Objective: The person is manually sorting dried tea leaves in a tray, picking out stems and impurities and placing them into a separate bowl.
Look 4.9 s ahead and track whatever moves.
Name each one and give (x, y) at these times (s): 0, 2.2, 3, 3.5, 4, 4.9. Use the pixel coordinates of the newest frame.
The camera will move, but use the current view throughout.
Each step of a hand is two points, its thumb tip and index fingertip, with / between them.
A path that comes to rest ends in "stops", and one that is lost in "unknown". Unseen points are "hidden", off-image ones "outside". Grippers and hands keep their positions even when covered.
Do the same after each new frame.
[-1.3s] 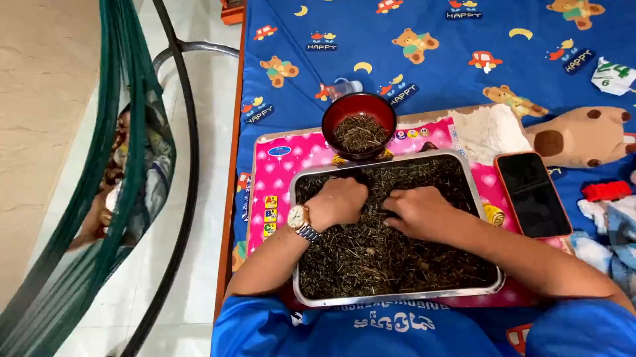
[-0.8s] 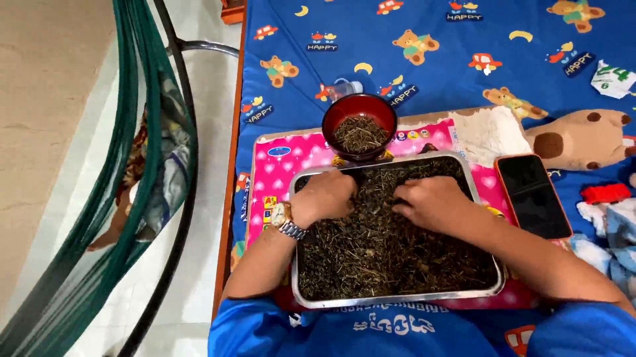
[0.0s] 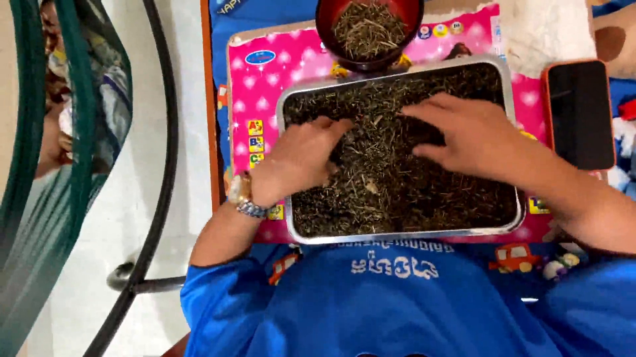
green mesh hammock: (72, 119) (103, 89) (54, 83) (67, 80) (80, 77) (103, 85)
left hand: (327, 163)/(351, 122) (135, 241)/(140, 250) (115, 237)/(123, 245) unknown
right hand: (419, 150)/(397, 108) (388, 16)/(381, 23) (384, 136)/(379, 120) (386, 138)/(394, 137) (379, 159)/(391, 144) (384, 165)/(389, 145)

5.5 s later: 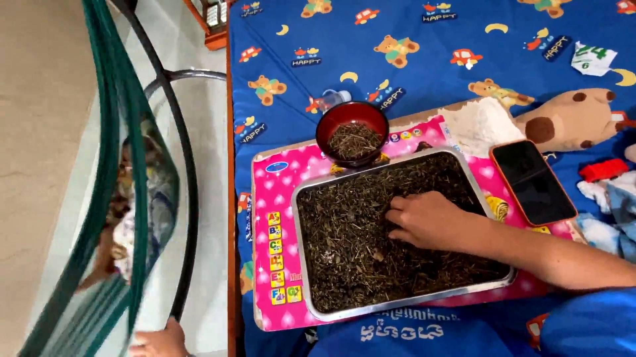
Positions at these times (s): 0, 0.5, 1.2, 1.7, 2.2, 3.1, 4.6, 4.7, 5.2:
left hand: (173, 321)/(137, 337) (311, 233)/(314, 226) (364, 231)/(358, 222) (368, 232)/(361, 224) (375, 214)/(372, 208) (341, 142)/(344, 138) (356, 213)/(352, 216) (356, 213)/(351, 217) (371, 214)/(367, 208)
right hand: (389, 237)/(393, 219) (393, 227)/(395, 225) (392, 228)/(396, 224) (395, 224)/(398, 226) (392, 203)/(376, 181) (397, 200)/(389, 188) (389, 220)/(397, 216) (390, 220)/(398, 217) (388, 210)/(390, 210)

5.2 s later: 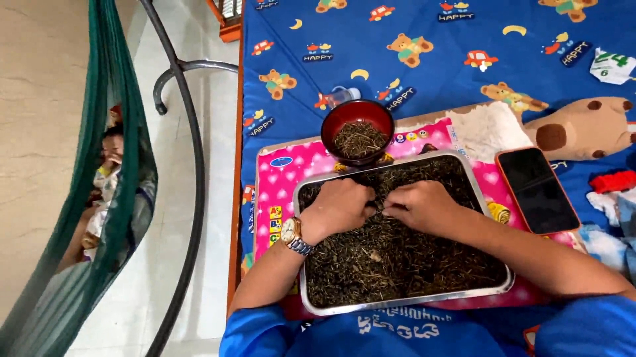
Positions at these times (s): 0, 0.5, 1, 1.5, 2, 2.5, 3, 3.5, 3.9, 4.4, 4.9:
left hand: (369, 212)/(366, 205) (379, 202)/(382, 199) (377, 204)/(381, 203) (361, 168)/(367, 165) (366, 225)/(360, 220) (383, 202)/(386, 200) (357, 146)/(358, 135) (367, 217)/(365, 208) (379, 202)/(380, 201) (381, 192)/(382, 195) (349, 137)/(351, 132)
right hand: (387, 209)/(389, 209) (387, 198)/(383, 191) (385, 194)/(381, 189) (387, 213)/(388, 203) (390, 212)/(395, 210) (387, 194)/(388, 197) (383, 203)/(381, 193) (393, 216)/(398, 214) (387, 207)/(389, 204) (386, 201)/(381, 188) (389, 201)/(381, 194)

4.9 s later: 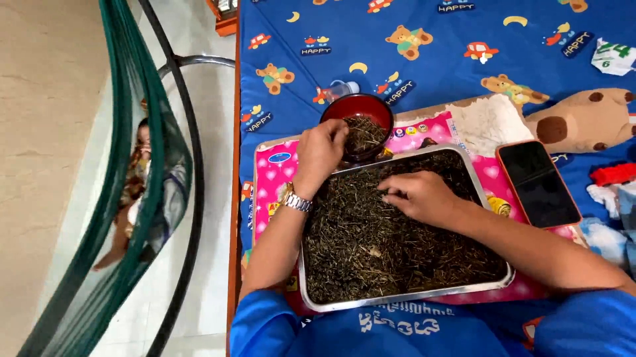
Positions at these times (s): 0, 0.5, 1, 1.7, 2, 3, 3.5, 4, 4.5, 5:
left hand: (346, 133)/(349, 128) (364, 205)/(365, 203) (363, 214)/(358, 211) (379, 189)/(381, 188) (382, 183)/(388, 181) (348, 177)/(348, 175) (349, 187)/(354, 177) (355, 201)/(358, 193) (377, 232)/(378, 218) (373, 229)/(371, 220)
right hand: (387, 197)/(379, 190) (385, 212)/(389, 205) (387, 208)/(393, 209) (386, 188)/(381, 191) (388, 181)/(387, 187) (374, 122)/(367, 112) unknown

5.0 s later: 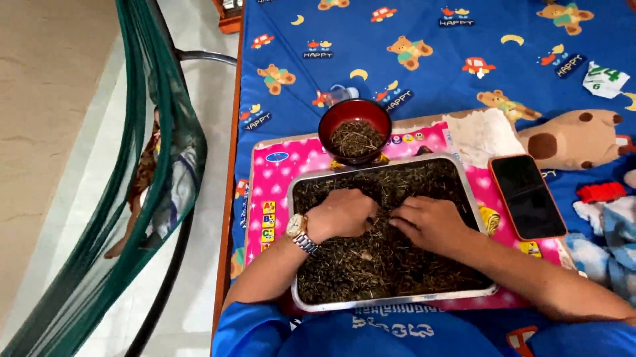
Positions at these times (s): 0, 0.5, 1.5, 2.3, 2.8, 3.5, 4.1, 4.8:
left hand: (369, 234)/(367, 224) (370, 231)/(376, 219) (348, 224)/(345, 213) (345, 209)/(344, 202) (351, 196)/(355, 198) (350, 208)/(346, 207) (355, 212)/(350, 210) (364, 213)/(366, 214)
right hand: (392, 221)/(394, 218) (393, 225)/(392, 225) (387, 216)/(379, 207) (395, 193)/(387, 189) (400, 195)/(399, 194) (398, 184)/(400, 183) (397, 190)/(397, 187) (394, 200)/(392, 200)

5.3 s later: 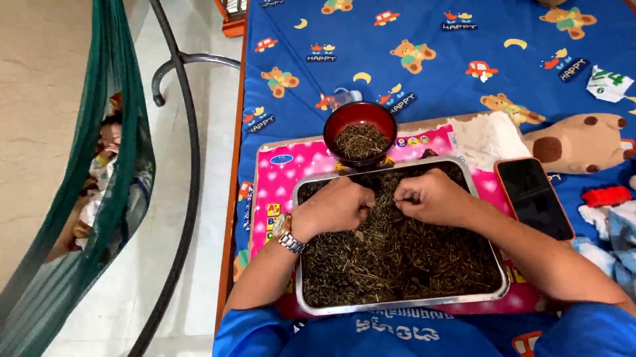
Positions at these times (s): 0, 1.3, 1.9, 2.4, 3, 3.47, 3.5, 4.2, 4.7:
left hand: (361, 211)/(363, 215) (355, 215)/(357, 208) (365, 217)/(360, 212) (362, 217)/(360, 214) (361, 214)/(362, 213) (364, 229)/(361, 221) stops
right hand: (404, 204)/(401, 203) (403, 206)/(409, 200) (402, 201)/(405, 203) (401, 207)/(403, 200) (406, 207)/(411, 206) (405, 217)/(407, 208) (405, 217)/(407, 209) (395, 226)/(395, 219) (395, 228)/(402, 223)

